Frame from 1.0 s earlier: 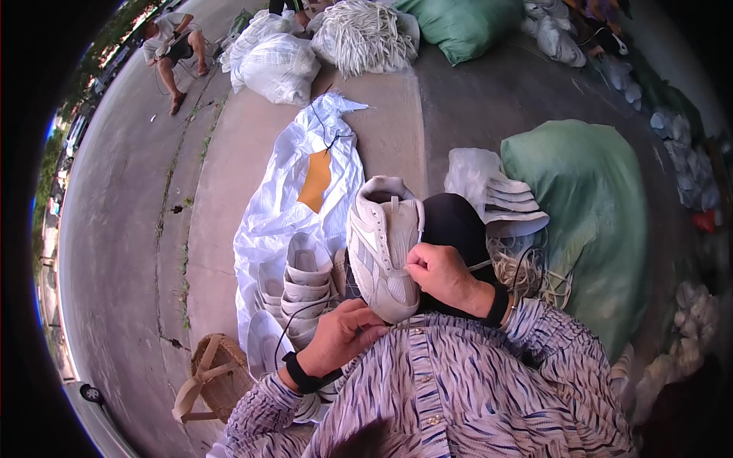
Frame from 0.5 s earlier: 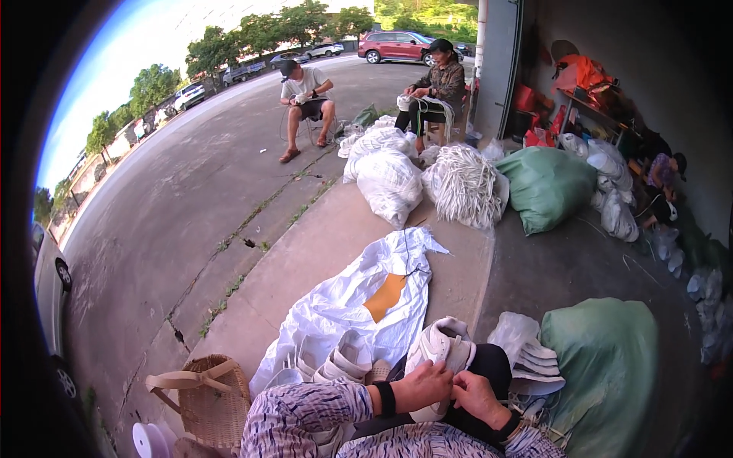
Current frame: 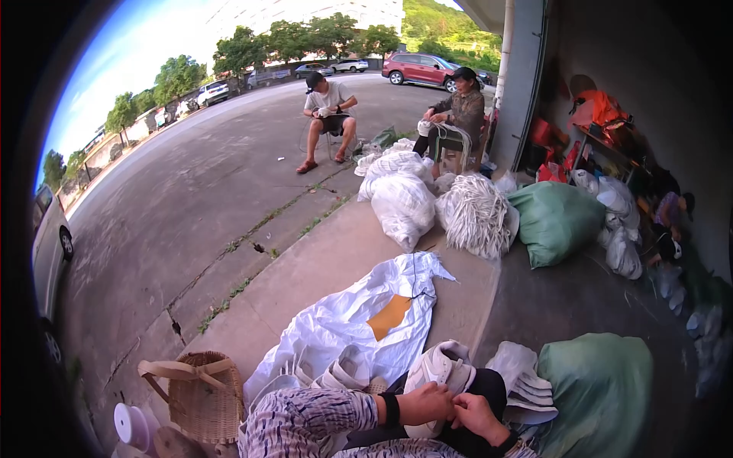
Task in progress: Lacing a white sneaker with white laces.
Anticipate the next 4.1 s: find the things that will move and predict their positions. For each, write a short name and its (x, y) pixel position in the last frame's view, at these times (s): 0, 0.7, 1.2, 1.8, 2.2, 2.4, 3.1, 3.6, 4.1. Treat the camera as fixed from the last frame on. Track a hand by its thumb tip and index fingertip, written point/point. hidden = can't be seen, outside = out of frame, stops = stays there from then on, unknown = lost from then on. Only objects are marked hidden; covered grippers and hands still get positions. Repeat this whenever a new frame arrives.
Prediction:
white sneaker: (436, 380) (436, 385) (437, 384) (430, 385) (430, 385) (430, 385) (429, 385) (429, 394) (435, 386)
white shoelace: (454, 402) (442, 407) (444, 410) (458, 387) (456, 389) (460, 390) (455, 399) (443, 410) (453, 409)
left hand: (440, 409)/(441, 408) (421, 415)/(420, 413) (430, 421)/(423, 428) (276, 309)/(290, 308) (190, 268)/(195, 266) (136, 255)/(141, 256) (450, 333)/(445, 332) (451, 358)/(444, 341) (449, 393)/(447, 392)
right hand: (450, 408)/(448, 408) (452, 414)/(453, 416) (450, 416)/(452, 420) (613, 403)/(608, 389) (645, 431)/(646, 415) (663, 448)/(666, 437) (506, 378)/(503, 367) (461, 376)/(456, 375) (468, 402)/(465, 402)

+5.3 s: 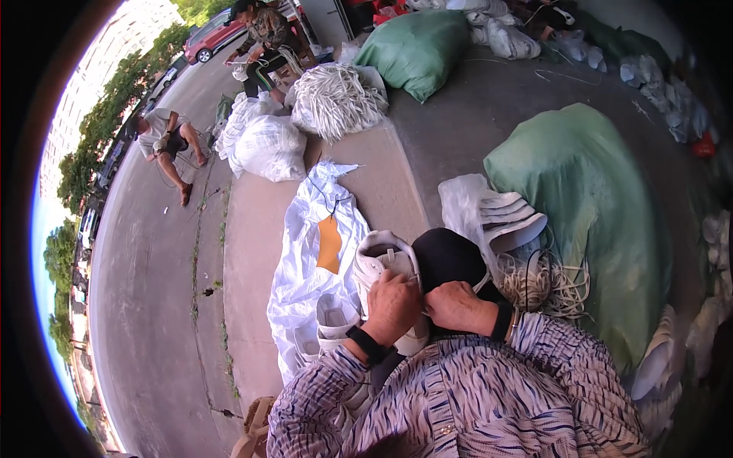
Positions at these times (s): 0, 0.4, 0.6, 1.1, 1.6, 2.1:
left hand: (413, 300)/(413, 300) (421, 301)/(416, 297) (418, 303)/(416, 299) (422, 307)/(420, 300) (422, 306)/(419, 300) (418, 277)/(416, 276)
right hand: (432, 311)/(435, 309) (425, 305)/(431, 315) (426, 302)/(428, 313) (430, 298)/(431, 307) (426, 300)/(432, 301) (433, 300)/(429, 292)

